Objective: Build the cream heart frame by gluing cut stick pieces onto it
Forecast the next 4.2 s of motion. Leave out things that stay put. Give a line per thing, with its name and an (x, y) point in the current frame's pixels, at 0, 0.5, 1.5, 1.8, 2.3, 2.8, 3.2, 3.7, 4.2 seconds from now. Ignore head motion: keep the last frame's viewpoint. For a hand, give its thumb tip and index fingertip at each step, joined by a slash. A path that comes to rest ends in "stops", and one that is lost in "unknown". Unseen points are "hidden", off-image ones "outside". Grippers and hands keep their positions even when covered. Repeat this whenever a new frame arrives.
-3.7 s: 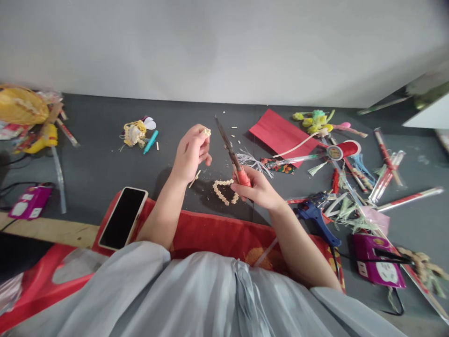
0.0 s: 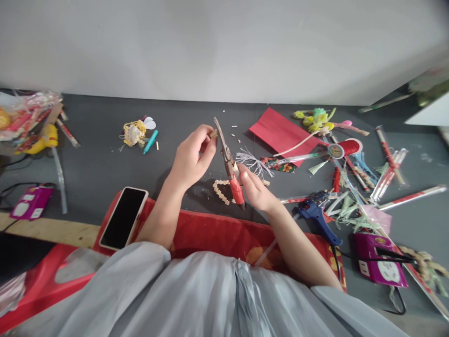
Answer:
red-handled pruning shears: (229, 165) (229, 160) (241, 154) (227, 155) (231, 159) stops
small bundle of cut cream sticks: (213, 134) (210, 134) (201, 136) (201, 139) (217, 150) (232, 160) (241, 162) (237, 160) (246, 175)
left hand: (216, 139)/(216, 142) (218, 138)/(213, 144) (202, 139)/(200, 144) (200, 140)/(199, 146) (218, 153)/(216, 159) (234, 165)/(233, 167) (240, 167)/(238, 170) (233, 165)/(233, 163) (239, 177)/(242, 173)
right hand: (241, 172)/(234, 181) (227, 182)/(238, 182) (246, 166)/(251, 161) (233, 165)/(240, 157) (229, 153)/(228, 148) (243, 162)/(238, 166) (252, 165)/(251, 172) (258, 164)/(250, 157) (250, 180)/(244, 177)

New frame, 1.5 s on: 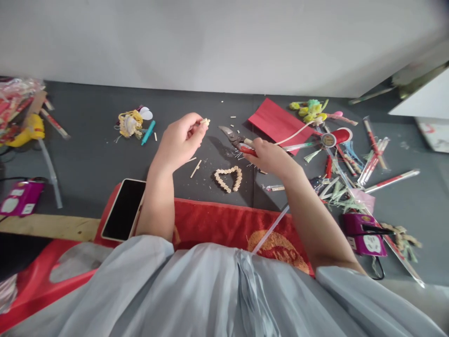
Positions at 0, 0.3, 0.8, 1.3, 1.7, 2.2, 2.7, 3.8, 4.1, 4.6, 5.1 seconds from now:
red-handled pruning shears: (241, 143) (227, 145) (233, 147) stops
small bundle of cut cream sticks: (205, 123) (205, 125) (223, 135) (239, 144) (247, 146) (241, 146) (252, 159) (256, 196) (240, 194) (235, 195) (235, 196)
left hand: (206, 125)/(204, 131) (204, 126)/(203, 133) (224, 137)/(221, 145) (241, 147)/(238, 151) (246, 150)/(243, 155) (237, 150)/(237, 149) (244, 161)/(247, 158) (250, 197)/(244, 189) (222, 189)/(222, 185) (226, 194)/(230, 185) (227, 194)/(230, 188)
right hand: (246, 155)/(250, 151) (233, 155)/(239, 147) (233, 140)/(231, 135) (250, 145)/(245, 150) (257, 149)/(256, 155) (260, 149)/(253, 143) (257, 162)/(250, 160) (261, 204)/(249, 196) (239, 196)/(236, 191) (236, 196)/(233, 193) (237, 197)/(233, 194)

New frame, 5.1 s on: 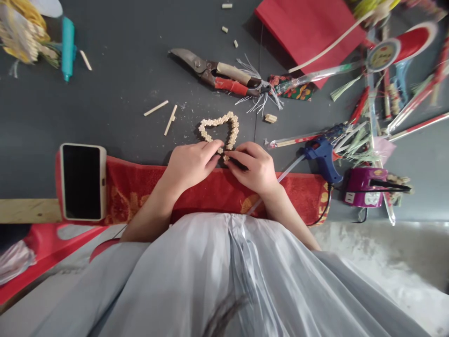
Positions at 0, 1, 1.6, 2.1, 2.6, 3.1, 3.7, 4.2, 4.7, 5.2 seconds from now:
small bundle of cut cream sticks: (226, 158) (229, 158) (229, 153) (227, 152) (228, 151) stops
left hand: (215, 156)/(219, 147) (224, 160)/(221, 164) (216, 155)/(223, 146) (216, 152)/(222, 148) (219, 154)/(223, 149) (218, 152)/(222, 149) (219, 153)/(223, 150) (219, 152)/(222, 150) (219, 152)/(222, 149) (217, 152)/(225, 146)
right hand: (228, 159)/(222, 156) (233, 160)/(229, 156) (231, 158)/(242, 159) (230, 157)/(242, 160) (232, 157)/(242, 160) (234, 154)/(229, 141) (236, 152)/(228, 153) (236, 154)/(232, 151) (232, 151)/(228, 153) (231, 151)/(227, 151)

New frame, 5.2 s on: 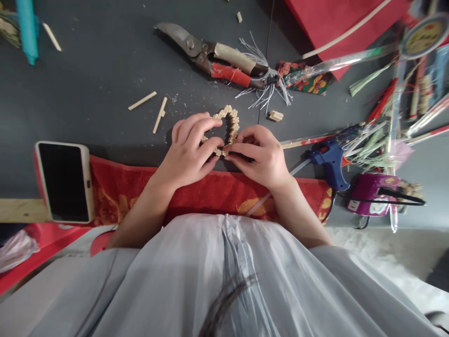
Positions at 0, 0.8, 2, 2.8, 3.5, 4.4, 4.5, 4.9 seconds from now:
right hand: (227, 154)/(223, 153) (231, 153)/(225, 152) (232, 151)/(227, 154) (232, 151)/(226, 156) (232, 153)/(230, 158) (227, 153)/(238, 144) stops

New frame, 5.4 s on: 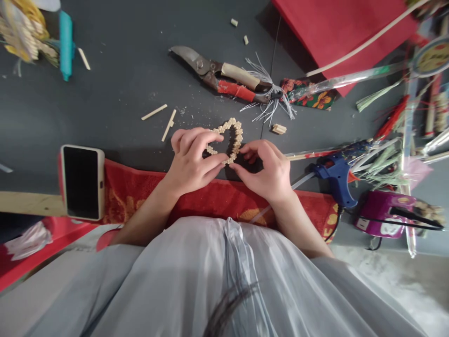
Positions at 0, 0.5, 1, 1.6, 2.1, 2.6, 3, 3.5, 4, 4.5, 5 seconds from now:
small bundle of cut cream sticks: (230, 161) (230, 161) (229, 160) (229, 160) (230, 161) (230, 161) (230, 161) (231, 164) (239, 167) stops
right hand: (232, 162)/(241, 157) (232, 162)/(241, 157) (231, 162)/(241, 157) (231, 162)/(241, 156) (230, 163)/(240, 157) (230, 162)/(240, 156) (233, 162)/(234, 158) (233, 165)/(229, 163) (283, 152)/(280, 147) (327, 183)/(347, 173) (334, 180)/(345, 170)

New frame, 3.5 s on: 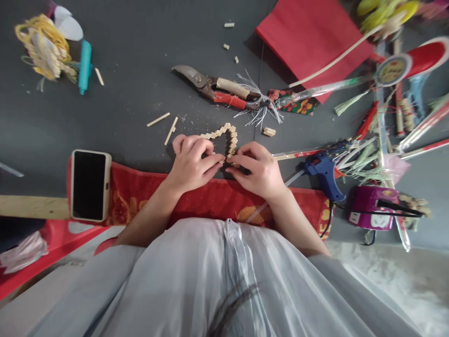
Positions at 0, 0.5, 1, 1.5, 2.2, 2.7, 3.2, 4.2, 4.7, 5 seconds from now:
blue hot glue gun: (323, 172) (322, 170) (321, 168) (329, 167) (337, 173) (397, 180) (299, 187) (268, 175) stops
right hand: (230, 164)/(226, 163) (273, 151)/(271, 147) (317, 180)/(335, 170) (323, 177)/(332, 168) (331, 182)/(331, 172) (375, 184)/(358, 181) (287, 193)/(281, 203) (260, 181)/(257, 195) stops

